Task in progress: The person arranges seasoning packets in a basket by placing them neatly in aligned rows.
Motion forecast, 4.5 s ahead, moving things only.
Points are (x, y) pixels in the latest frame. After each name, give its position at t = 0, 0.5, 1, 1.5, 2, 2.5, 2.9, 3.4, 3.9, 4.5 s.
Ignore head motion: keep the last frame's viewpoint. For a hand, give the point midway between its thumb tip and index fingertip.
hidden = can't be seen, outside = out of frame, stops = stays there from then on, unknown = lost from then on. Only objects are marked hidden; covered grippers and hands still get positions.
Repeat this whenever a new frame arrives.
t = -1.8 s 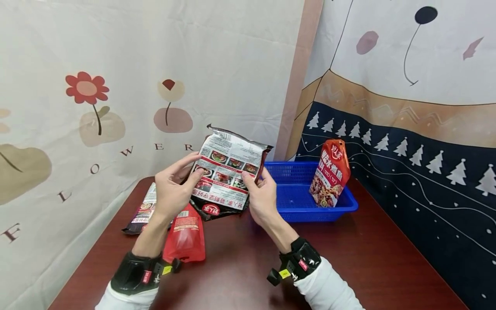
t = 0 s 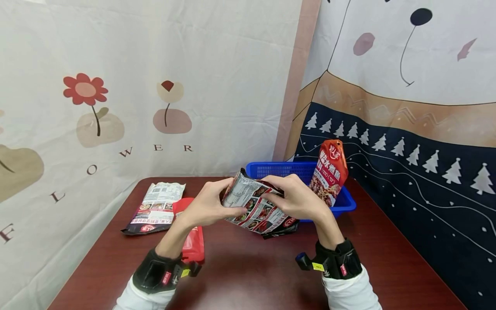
black and dark red fish seasoning packet: (259, 207) (258, 208) (243, 181) (233, 154) (236, 155) (240, 158) (243, 158) (249, 171) (242, 195) (241, 195)
left hand: (247, 202) (247, 201) (226, 180) (218, 162) (223, 167) (227, 169) (228, 169) (210, 159) (234, 177) (235, 176)
right hand: (259, 194) (259, 194) (282, 162) (277, 153) (257, 164) (260, 164) (264, 162) (268, 166) (260, 184) (258, 187)

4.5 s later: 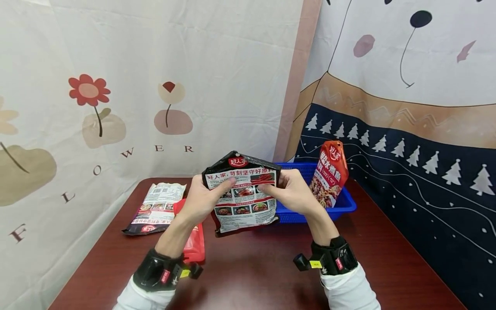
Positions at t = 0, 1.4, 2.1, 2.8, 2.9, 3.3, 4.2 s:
black and dark red fish seasoning packet: (243, 195) (223, 176) (232, 175) (234, 170) (237, 171) (254, 161) (260, 159)
left hand: (237, 176) (213, 163) (233, 171) (238, 168) (234, 164) (219, 157) (245, 176)
right hand: (259, 186) (225, 195) (228, 194) (232, 188) (238, 185) (254, 172) (267, 172)

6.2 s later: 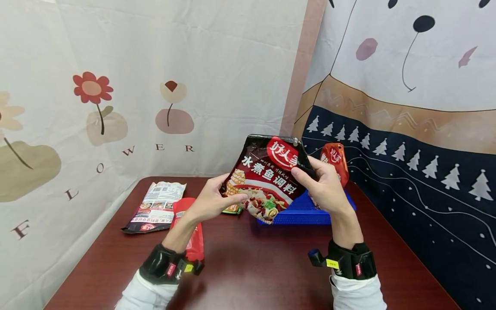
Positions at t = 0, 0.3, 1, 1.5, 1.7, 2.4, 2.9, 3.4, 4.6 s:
black and dark red fish seasoning packet: (266, 177) (267, 178) (268, 180) (279, 178) (290, 171) (309, 163) (310, 163) (310, 164) (307, 180)
left hand: (249, 189) (249, 189) (251, 191) (253, 184) (252, 180) (275, 210) (270, 214) stops
right hand: (295, 165) (292, 168) (293, 167) (303, 164) (315, 159) (334, 151) (333, 150) (333, 150) (322, 169)

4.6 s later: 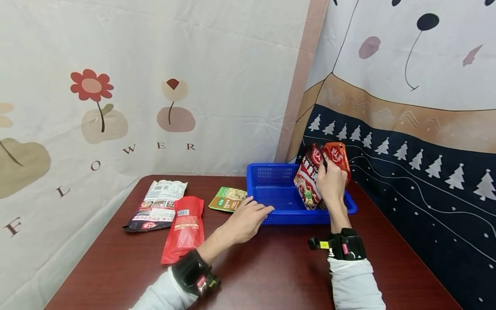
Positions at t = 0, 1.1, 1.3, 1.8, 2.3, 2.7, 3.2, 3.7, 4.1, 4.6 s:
right hand: (325, 168) (323, 174) (322, 175) (322, 174) (321, 167) (319, 179) (317, 181) (317, 173) (320, 164) (321, 161)

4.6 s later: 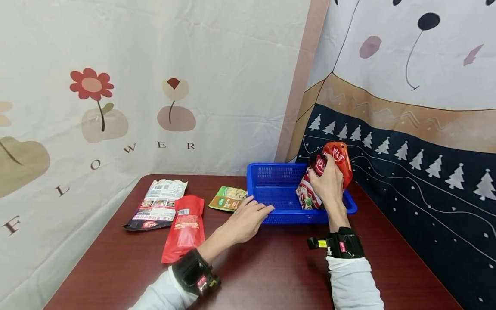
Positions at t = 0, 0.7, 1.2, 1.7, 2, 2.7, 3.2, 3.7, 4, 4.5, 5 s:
right hand: (322, 161) (323, 163) (317, 184) (315, 184) (317, 186) (316, 187) (316, 186) (318, 171) (317, 177) (319, 166) (319, 160)

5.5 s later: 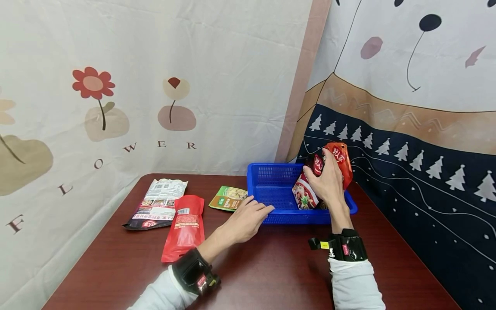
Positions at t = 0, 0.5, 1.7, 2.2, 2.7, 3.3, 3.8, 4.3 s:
left hand: (272, 214) (272, 214) (272, 214) (272, 214) (272, 214) (272, 214) (273, 213) (254, 189)
right hand: (317, 157) (319, 159) (313, 179) (315, 169) (315, 157) (314, 156) (312, 154) (292, 156)

